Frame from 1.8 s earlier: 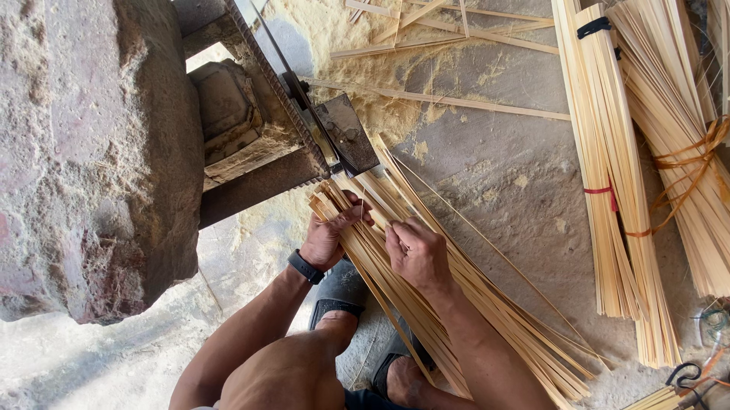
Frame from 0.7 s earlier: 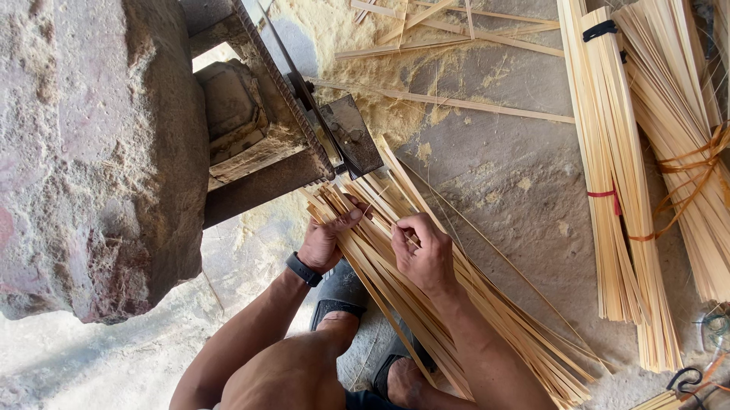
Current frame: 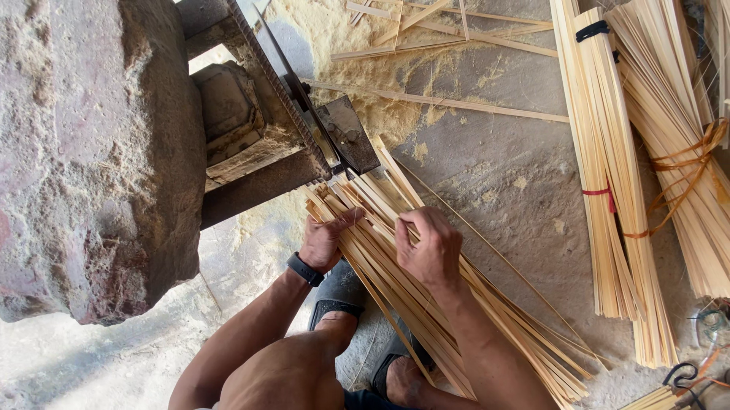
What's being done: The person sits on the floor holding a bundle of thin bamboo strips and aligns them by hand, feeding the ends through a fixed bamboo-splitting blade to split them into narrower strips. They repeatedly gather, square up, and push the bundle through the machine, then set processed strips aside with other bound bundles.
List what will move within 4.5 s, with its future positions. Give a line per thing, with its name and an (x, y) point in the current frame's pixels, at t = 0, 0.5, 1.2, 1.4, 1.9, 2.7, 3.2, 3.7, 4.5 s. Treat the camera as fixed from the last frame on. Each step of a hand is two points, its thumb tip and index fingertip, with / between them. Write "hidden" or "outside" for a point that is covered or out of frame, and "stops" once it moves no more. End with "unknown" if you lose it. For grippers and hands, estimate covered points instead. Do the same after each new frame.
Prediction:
right hand: (393, 216)/(399, 215) (392, 220)/(392, 209) (397, 233)/(403, 217) (390, 223)/(390, 215) (373, 202)/(375, 198) (359, 196)/(361, 194) (389, 239)/(391, 229) (409, 222)/(409, 219) (386, 221)/(386, 219)

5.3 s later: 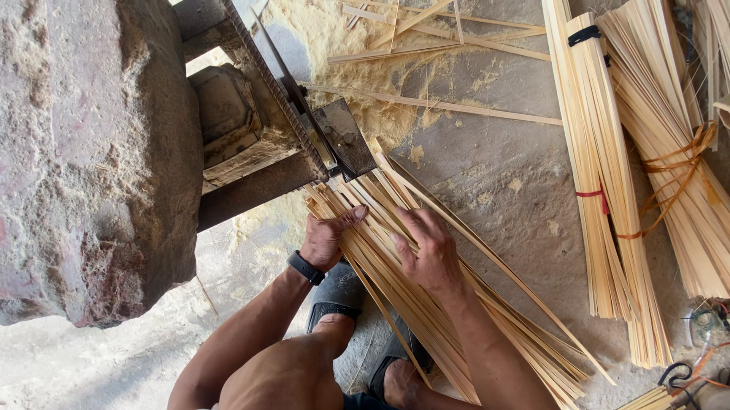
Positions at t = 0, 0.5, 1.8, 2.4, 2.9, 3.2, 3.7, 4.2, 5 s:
loose bundle of thin bamboo strips: (404, 292) (392, 293) (389, 294) (404, 293) (402, 296) (402, 296) (393, 294) (404, 294) (403, 292)
left hand: (359, 214)/(361, 211) (347, 221)/(350, 199) (347, 216)/(345, 205) (355, 213)/(353, 204) (351, 223)/(352, 204) (355, 219)/(356, 205) (350, 222)/(350, 201) (360, 219)/(359, 208) (355, 213)/(349, 205)
right hand: (399, 236)/(402, 219) (359, 200)/(360, 204) (353, 197)/(359, 204) (396, 236)/(407, 216) (395, 245)/(396, 242) (385, 236)/(388, 216) (360, 205)/(363, 199) (397, 240)/(399, 223) (387, 217)/(391, 213)

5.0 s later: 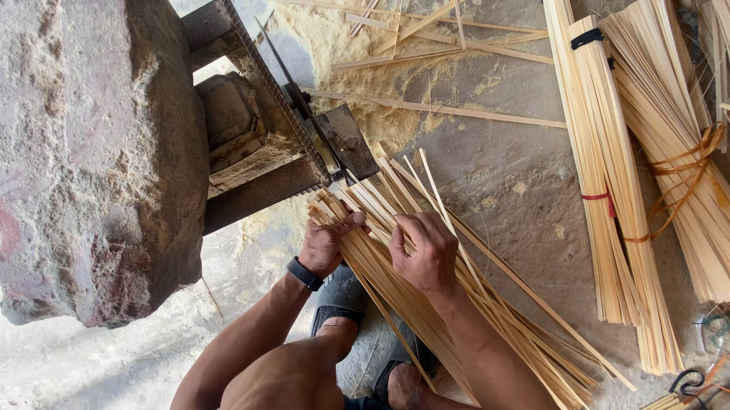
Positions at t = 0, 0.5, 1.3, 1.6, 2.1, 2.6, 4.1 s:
right hand: (391, 221)/(394, 217) (377, 215)/(379, 221) (396, 237)/(405, 220) (391, 234)/(391, 231) (365, 203)/(365, 205) (388, 229)/(389, 223) (364, 204)/(370, 210)

